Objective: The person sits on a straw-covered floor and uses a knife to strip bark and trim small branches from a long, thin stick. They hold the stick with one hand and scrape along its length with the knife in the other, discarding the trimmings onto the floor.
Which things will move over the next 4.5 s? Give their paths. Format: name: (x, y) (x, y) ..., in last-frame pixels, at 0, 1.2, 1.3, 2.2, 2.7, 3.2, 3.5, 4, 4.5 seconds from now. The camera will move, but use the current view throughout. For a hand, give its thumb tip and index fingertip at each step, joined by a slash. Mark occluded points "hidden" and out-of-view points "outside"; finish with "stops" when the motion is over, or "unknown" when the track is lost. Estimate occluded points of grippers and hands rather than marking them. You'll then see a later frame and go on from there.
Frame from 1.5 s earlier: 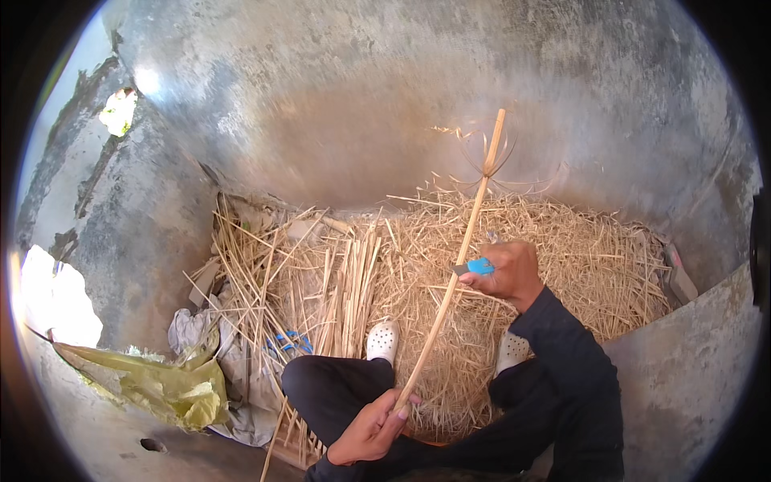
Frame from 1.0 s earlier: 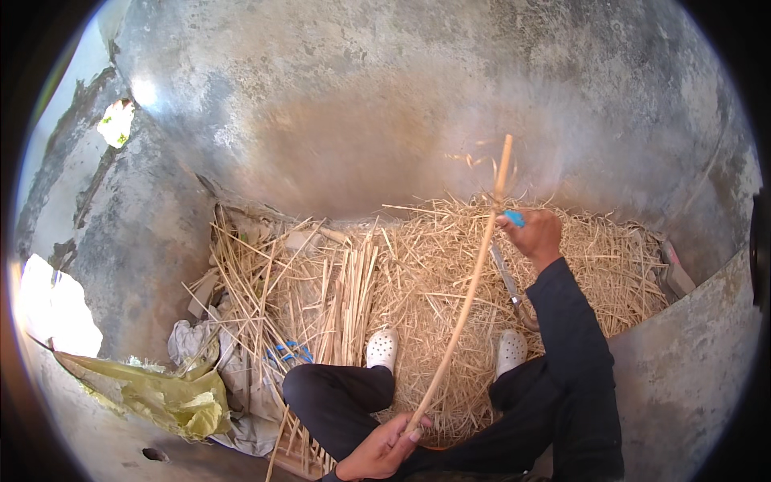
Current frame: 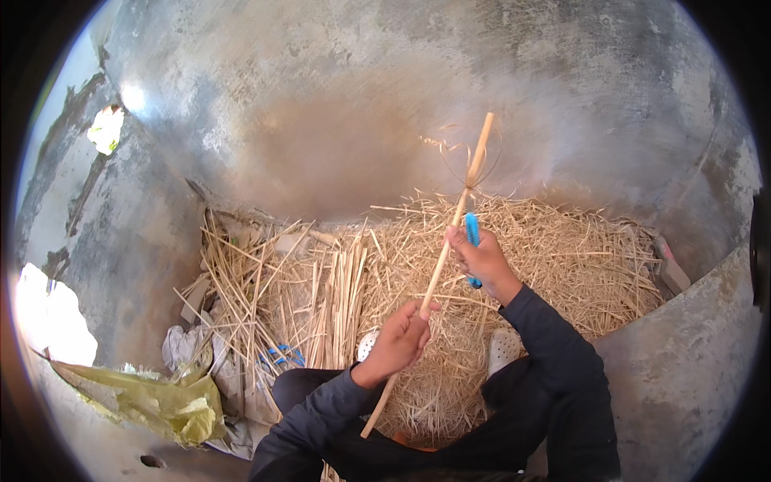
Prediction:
long thin bamboo stick: (437, 272) (435, 297) (435, 296) (437, 278) (428, 269) (448, 290) (436, 270) (464, 266) (433, 251)
blue utility knife: (473, 245) (485, 228) (484, 225) (484, 228) (454, 254) (503, 216) (490, 233) (495, 227) (467, 240)
left hand: (427, 315)/(438, 309) (431, 326)/(439, 316) (432, 322)/(439, 312) (435, 292)/(438, 275) (427, 289)/(425, 269) (442, 317)/(447, 296) (435, 291)/(438, 276) (446, 306)/(460, 302) (423, 291)/(431, 283)
right hand: (452, 229)/(449, 247) (460, 227)/(493, 238) (461, 223)/(493, 237) (460, 227)/(489, 237) (427, 268)/(465, 257) (480, 213)/(509, 222) (468, 221)/(487, 251) (482, 206)/(480, 225) (442, 240)/(467, 249)

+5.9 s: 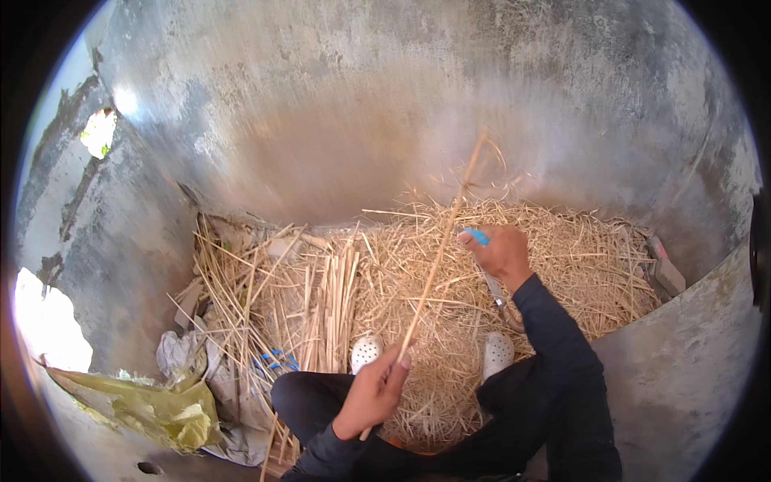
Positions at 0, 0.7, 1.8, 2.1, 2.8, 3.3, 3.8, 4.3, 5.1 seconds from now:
long thin bamboo stick: (431, 277) (434, 291) (444, 293) (433, 293) (424, 271) (427, 198) (389, 171) (354, 260) (425, 253)
blue utility knife: (483, 239) (473, 244) (486, 239) (465, 267) (476, 262) (455, 255) (448, 262) (463, 259) (448, 257)
left hand: (407, 364)/(411, 343) (412, 374)/(410, 344) (423, 385)/(421, 359) (416, 393)/(412, 370) (416, 351)/(423, 333) (435, 297)/(436, 283) (368, 247)/(362, 229) (378, 267)/(376, 260) (413, 287)/(410, 291)
right hand: (456, 244)/(484, 254) (439, 260)/(477, 262) (460, 243)/(490, 250) (439, 278)/(475, 277) (448, 262)/(475, 270) (431, 256)/(432, 261) (428, 261)/(430, 264) (469, 256)/(456, 246) (425, 261)/(458, 257)

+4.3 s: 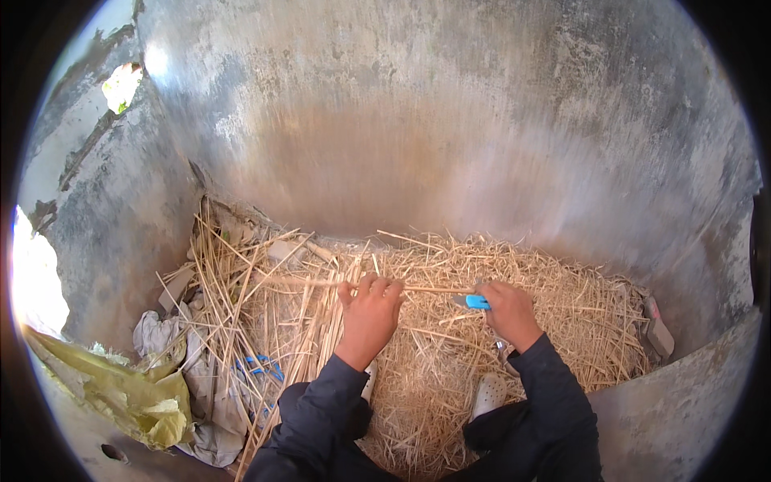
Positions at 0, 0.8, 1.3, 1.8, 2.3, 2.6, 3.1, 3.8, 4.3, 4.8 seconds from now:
long thin bamboo stick: (373, 287) (450, 292) (436, 307) (446, 340) (468, 302) (476, 307) (445, 309) (444, 337) (442, 372) (379, 412)
blue utility knife: (483, 302) (471, 299) (477, 288) (525, 280) (482, 299) (491, 302) (474, 313) (493, 297) (495, 292) (561, 278)
left hand: (400, 299)/(398, 292) (433, 325)/(428, 327) (423, 334)/(417, 339) (421, 379)/(422, 374) (439, 371)/(436, 357) (431, 386)/(426, 336) (434, 334)/(441, 348) (427, 369)/(424, 383) (427, 418)/(425, 433) (384, 452)/(388, 462)
right hand: (489, 300)/(479, 289) (449, 301)/(479, 301) (451, 291)/(485, 293) (507, 272)/(522, 289) (460, 293)/(463, 303) (469, 296)/(468, 305) (453, 314)/(471, 319) (470, 300)/(500, 302) (473, 300)/(502, 295) (554, 257)/(555, 278)

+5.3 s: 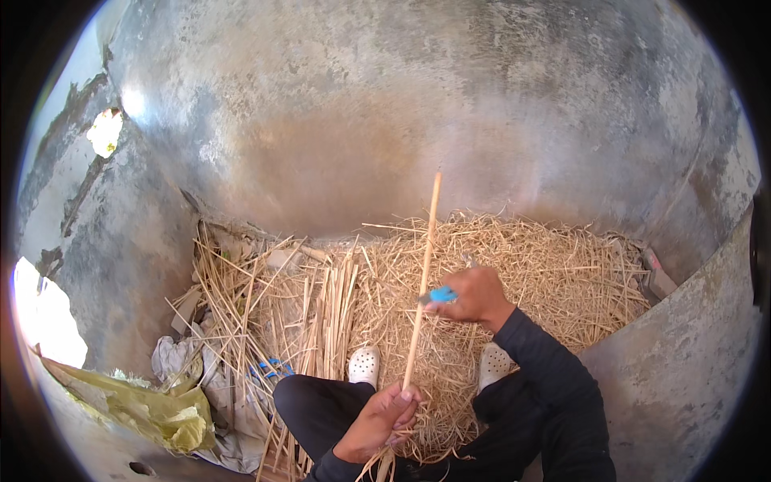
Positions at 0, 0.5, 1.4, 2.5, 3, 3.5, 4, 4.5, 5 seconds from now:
long thin bamboo stick: (417, 331) (426, 337) (426, 306) (410, 310) (418, 312) (431, 335) (395, 333) (415, 324) (441, 330)
blue utility knife: (448, 295) (464, 271) (460, 269) (457, 281) (452, 278) (472, 244) (509, 236) (455, 271) (489, 242)
left hand: (409, 389)/(419, 400) (420, 400)/(427, 411) (422, 371)/(427, 382) (410, 361)/(418, 367) (419, 364)/(426, 371) (423, 385)/(431, 393) (385, 394)/(396, 404) (403, 367)/(412, 381) (423, 390)/(424, 408)
right hand: (425, 311)/(455, 296) (438, 288)/(473, 275) (435, 285)/(465, 275) (436, 289)/(466, 282) (428, 296)/(465, 277) (446, 255)/(477, 248) (497, 225)/(505, 243) (425, 289)/(450, 286) (465, 252)/(490, 251)

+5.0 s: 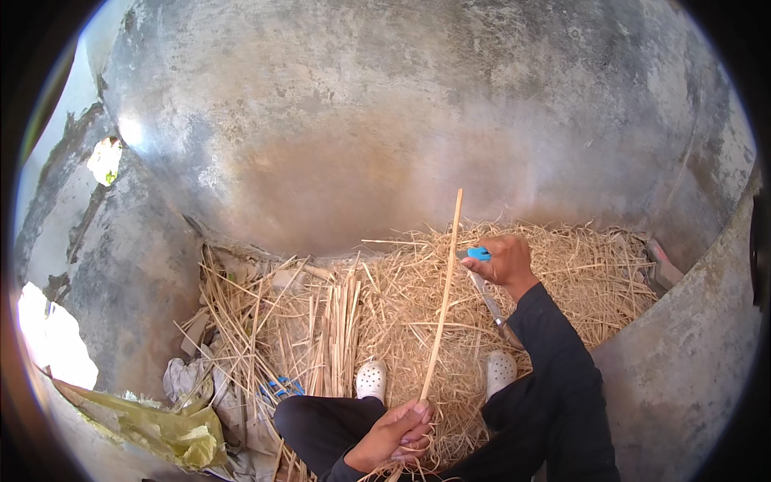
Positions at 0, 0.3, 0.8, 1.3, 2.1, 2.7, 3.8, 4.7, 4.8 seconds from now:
long thin bamboo stick: (436, 346) (431, 352) (447, 370) (399, 345) (412, 340) (423, 340) (417, 329) (422, 332) (422, 336)
blue utility knife: (483, 254) (476, 261) (530, 243) (429, 328) (501, 248) (451, 305) (483, 252) (455, 275) (456, 285)
left hand: (420, 405)/(423, 423) (417, 405)/(422, 421) (410, 433)/(413, 444) (388, 410)/(397, 423) (401, 408)/(406, 421) (413, 398)/(418, 415) (401, 398)/(406, 418) (415, 398)/(417, 419) (416, 401)/(417, 421)
right hand: (458, 266)/(485, 263) (453, 274)/(486, 264) (499, 237)/(515, 254) (412, 344)/(438, 323) (481, 243)/(495, 256) (430, 320)/(461, 306) (466, 244)/(486, 260) (428, 297)/(457, 291) (428, 303)/(456, 295)

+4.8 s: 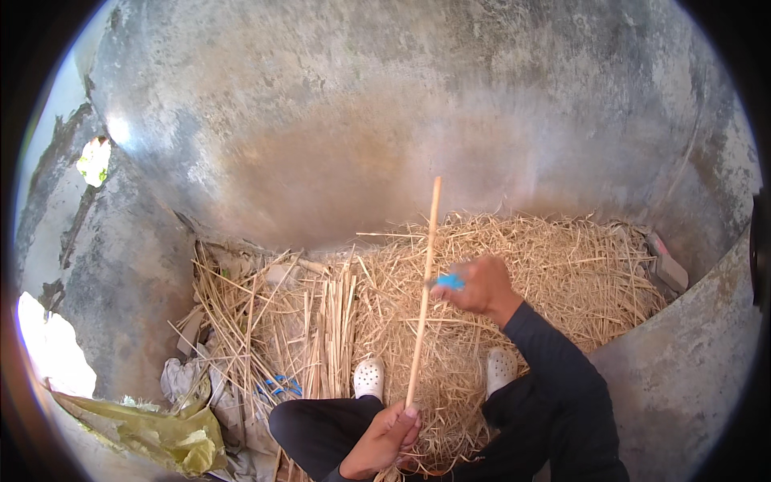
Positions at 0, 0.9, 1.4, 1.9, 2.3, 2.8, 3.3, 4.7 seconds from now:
long thin bamboo stick: (420, 337) (432, 361) (427, 352) (485, 385) (419, 344) (429, 320) (435, 306) (406, 346)
blue utility knife: (455, 282) (496, 222) (488, 263) (525, 222) (474, 258) (479, 255) (487, 249) (453, 278)
left hand: (415, 407)/(417, 426) (419, 432)/(423, 441) (412, 424)/(416, 433) (422, 453)/(426, 462) (409, 421)/(413, 433) (419, 415)/(420, 416) (414, 415)/(408, 404) (403, 359)/(413, 347)
right hand: (426, 302)/(455, 291) (480, 227)/(501, 240) (466, 266)/(490, 271) (494, 221)/(510, 235) (452, 255)/(463, 274) (452, 246)/(453, 260) (464, 237)/(460, 248) (423, 296)/(453, 297)

